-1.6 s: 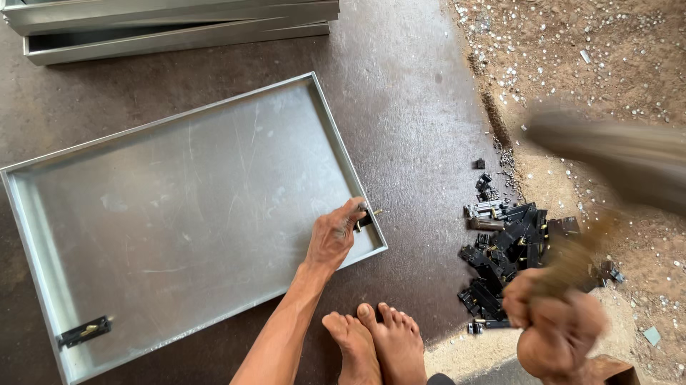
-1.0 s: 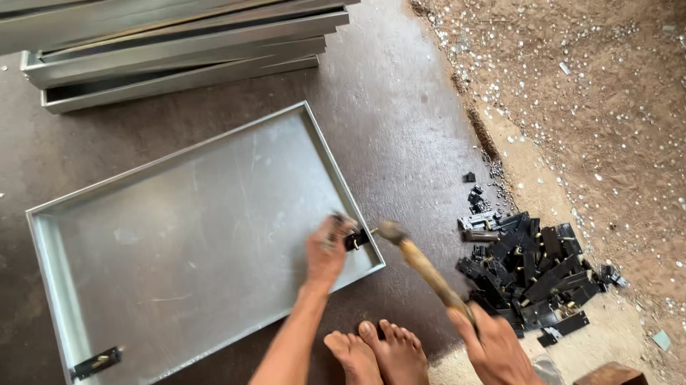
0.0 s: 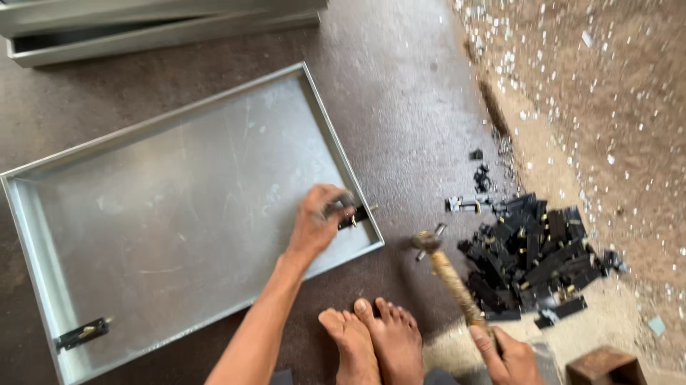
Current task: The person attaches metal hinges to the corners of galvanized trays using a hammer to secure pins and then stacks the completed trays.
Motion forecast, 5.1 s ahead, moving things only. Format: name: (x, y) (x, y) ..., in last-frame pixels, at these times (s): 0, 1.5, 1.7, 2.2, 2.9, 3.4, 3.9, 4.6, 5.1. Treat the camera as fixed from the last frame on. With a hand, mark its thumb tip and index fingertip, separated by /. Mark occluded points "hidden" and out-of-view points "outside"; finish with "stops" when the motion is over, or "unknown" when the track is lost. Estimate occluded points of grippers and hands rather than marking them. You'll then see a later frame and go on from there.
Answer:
ball-peen hammer with wooden handle: (454, 284) (463, 259) (478, 277) (478, 277) (452, 258) (462, 256) (393, 262) (400, 260) (417, 260)
galvanized tray with two black hinges: (193, 222) (193, 222) (193, 222) (186, 224) (172, 214) (174, 226) (155, 230) (163, 233) (165, 235)
thick cylindrical steel punch: (337, 205) (391, 253) (472, 341) stops
left hand: (351, 205)/(349, 191) (353, 245)/(351, 228) (349, 231)/(345, 224) (340, 279)/(322, 260) (334, 262)/(326, 253) (338, 264)/(334, 257) (337, 267)/(334, 263) (339, 267)/(335, 261) (335, 231)/(325, 229)
right hand: (477, 329)/(479, 337) (489, 302)/(498, 299) (501, 256)/(505, 243) (500, 201)/(502, 199) (447, 265)/(464, 245) (477, 282)/(498, 264) (418, 306)/(424, 323) (420, 305)/(428, 323) (428, 311)/(430, 319)

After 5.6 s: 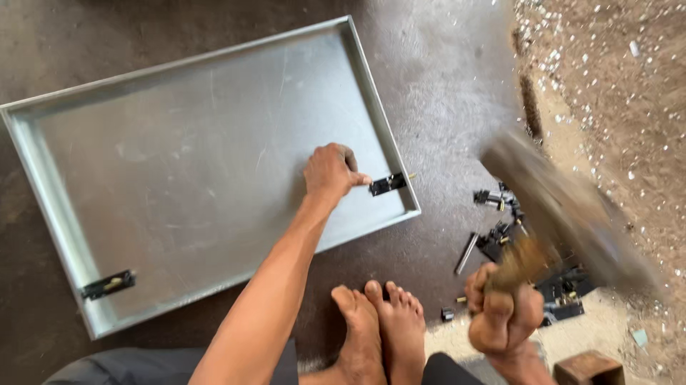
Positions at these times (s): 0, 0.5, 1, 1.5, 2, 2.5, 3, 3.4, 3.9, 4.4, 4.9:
ball-peen hammer with wooden handle: (533, 251) (593, 276) (583, 275) (490, 245) (422, 248) (451, 222) (436, 208) (464, 196) (450, 219) stops
galvanized tray with two black hinges: (214, 173) (214, 173) (214, 173) (214, 173) (214, 173) (214, 173) (214, 173) (207, 182) (178, 230) outside outside
left hand: (371, 182)/(352, 176) (370, 183)/(351, 177) (371, 181)/(353, 174) (369, 180)/(353, 171) (368, 181)/(356, 175) (382, 187)/(380, 182) (376, 212)/(362, 187) (379, 191)/(362, 181) (240, 296)/(258, 300) outside outside
right hand: (481, 291)/(466, 290) (505, 299)/(492, 277) (503, 287)/(488, 276) (465, 288)/(456, 292) (440, 285)/(437, 293) (478, 248)/(456, 260) (474, 231)/(468, 251) (478, 241)/(479, 231) (352, 275)/(350, 258) (194, 324)/(190, 302) (150, 235)/(146, 221)

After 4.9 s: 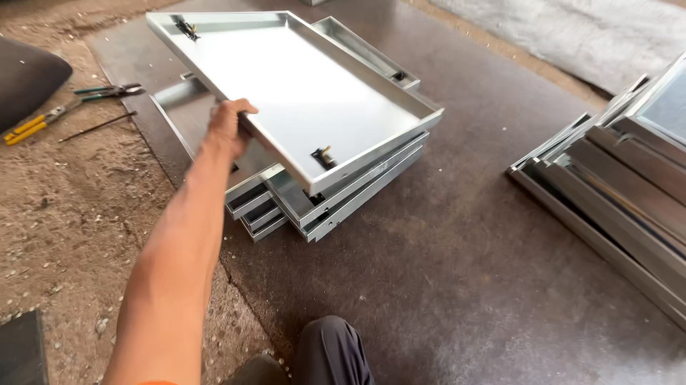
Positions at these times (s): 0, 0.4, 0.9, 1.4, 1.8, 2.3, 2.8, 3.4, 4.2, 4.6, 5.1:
galvanized tray with two black hinges: (295, 91) (275, 113) (338, 125) (338, 125) hidden hidden hidden hidden hidden hidden hidden
shiny scratched galvanized tray: (667, 102) (667, 102) outside outside (531, 366) (451, 350) (521, 364) stops
left hand: (256, 105)/(252, 99) (341, 177)/(325, 169) (414, 348)/(415, 341) (544, 357)/(520, 313) outside outside outside outside/(551, 378) outside outside outside
right hand: (483, 340)/(485, 330) (533, 318)/(531, 302) outside outside/(608, 379) outside outside outside outside outside outside outside

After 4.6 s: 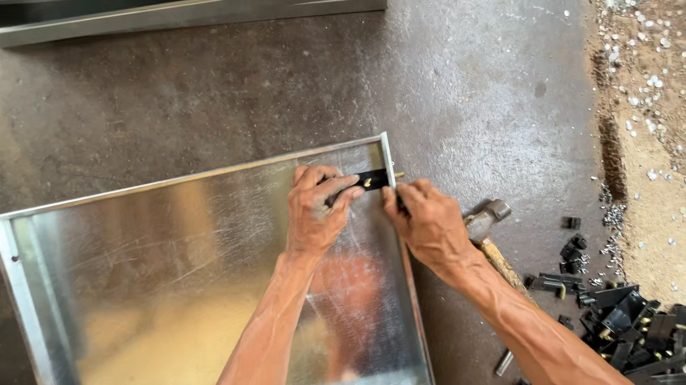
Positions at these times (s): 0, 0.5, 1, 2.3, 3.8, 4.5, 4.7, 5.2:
ball-peen hammer with wooden handle: (504, 267) (518, 281) (502, 251) (434, 130) (610, 250) (519, 288) (535, 274) (545, 232)
black hinge with brass pin: (371, 180) (395, 171) (393, 169) (384, 171) (395, 177) stops
thin steel rod punch: (505, 361) (505, 361) (505, 361) (505, 361) (505, 361) (380, 147) (384, 147) (391, 161)
left hand: (362, 190)/(357, 175) (381, 182)/(378, 170) (377, 184)/(374, 176) (376, 182)/(370, 173) (455, 273)/(461, 263) (386, 151)/(389, 133) (386, 156)/(389, 137) (385, 162)/(390, 146)
right hand: (388, 197)/(397, 191) (472, 267)/(498, 237) (513, 302)/(512, 294) (401, 193)/(415, 184) (587, 289)/(574, 318) (527, 323)/(531, 354) (551, 316)/(545, 347) (546, 289)/(539, 298)

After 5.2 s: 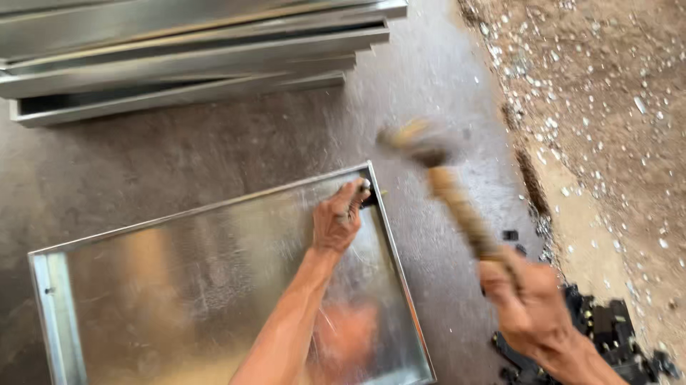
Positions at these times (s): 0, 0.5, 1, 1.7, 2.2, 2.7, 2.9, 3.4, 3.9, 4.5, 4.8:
ball-peen hammer with wooden handle: (461, 211) (508, 239) (530, 288) (614, 220) (669, 261) (481, 255) (511, 297) (511, 297) (511, 297) (511, 297) (496, 279)
shiny scratched galvanized tray: (230, 305) (230, 305) (230, 305) (230, 305) (230, 305) (230, 305) (230, 305) (230, 305) (238, 321) (209, 351) (245, 305)
black hinge with brass pin: (369, 198) (369, 198) (369, 198) (369, 198) (369, 198) (369, 198) (369, 198) (369, 198) (365, 198) (362, 182) (374, 182)
thin steel rod punch: (363, 188) (393, 197) (476, 266) stops
thick cylindrical steel punch: hidden hidden outside (368, 178) (365, 181) (390, 218) (484, 333) stops
left hand: (359, 190)/(361, 178) (382, 208)/(386, 193) outside (358, 192)/(365, 172) (355, 195)/(360, 173) (379, 219)/(382, 203) (364, 217)/(351, 196) (368, 211)/(357, 203) outside outside outside
right hand: (488, 266)/(488, 278) (513, 281)/(523, 305) (534, 317)/(544, 345) (536, 276)/(514, 283) (562, 279)/(521, 264) (499, 296)/(512, 300) (533, 282)/(539, 277) (557, 241)/(558, 239) (491, 308)/(489, 297) (431, 234)/(438, 213) (497, 300)/(525, 277)

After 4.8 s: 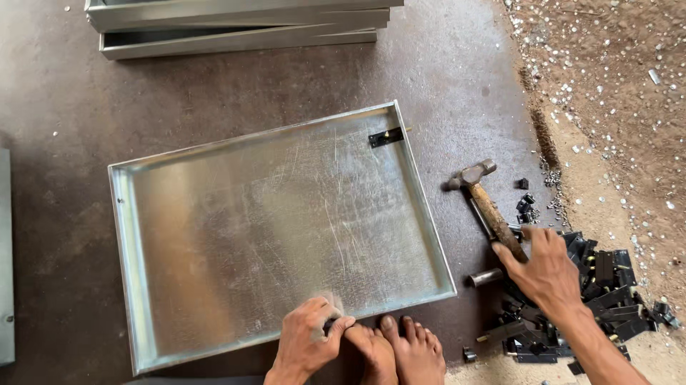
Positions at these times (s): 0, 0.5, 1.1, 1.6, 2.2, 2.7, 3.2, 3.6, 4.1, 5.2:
ball-peen hammer with wooden handle: (495, 220) (470, 182) (440, 190) (446, 187) (452, 187) (456, 182) (570, 160) (614, 181) (499, 196) outside
shiny scratched galvanized tray: (277, 235) (273, 231) (285, 219) (285, 219) (285, 219) (285, 219) (285, 219) (285, 219) (276, 214) (78, 53)
black hinge with brass pin: (386, 137) (386, 137) (386, 137) (386, 137) (386, 137) (386, 137) (386, 137) (386, 137) (395, 124) hidden
left hand: (349, 317)/(339, 321) (369, 123)/(350, 100) (385, 145)/(364, 113) (386, 140)/(367, 120) (386, 144)/(365, 121) (386, 145)/(365, 117) (384, 149)/(362, 99) (386, 147)/(360, 98) (395, 137)/(375, 119) outside
right hand: (497, 246)/(524, 228) (482, 239)/(483, 246) (459, 228)/(463, 252) (463, 226)/(461, 249) (468, 226)/(466, 250) (469, 222)/(465, 241) (489, 207)/(484, 230) (516, 215)/(501, 223) (518, 243)/(521, 249) (414, 286)/(448, 256)

